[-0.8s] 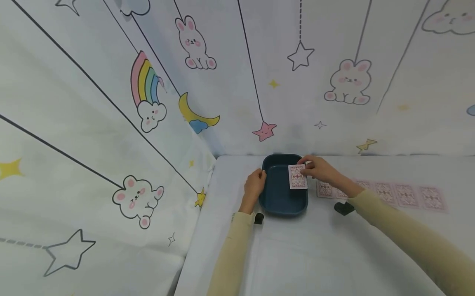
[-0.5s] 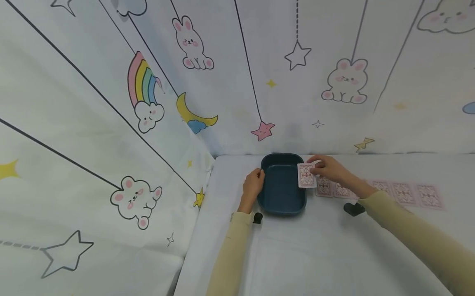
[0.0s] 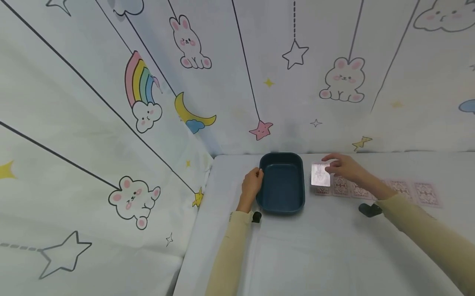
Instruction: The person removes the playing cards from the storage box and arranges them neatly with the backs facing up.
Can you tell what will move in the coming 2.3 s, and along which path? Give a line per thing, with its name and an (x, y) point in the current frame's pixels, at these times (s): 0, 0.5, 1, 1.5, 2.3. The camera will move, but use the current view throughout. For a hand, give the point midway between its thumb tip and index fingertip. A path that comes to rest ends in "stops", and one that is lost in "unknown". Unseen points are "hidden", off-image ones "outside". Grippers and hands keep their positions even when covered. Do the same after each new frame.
playing card with red patterned back: (321, 175) (337, 176) (354, 175) (371, 178) hidden
right hand: (326, 165) (343, 167) (359, 167) (377, 169) unknown

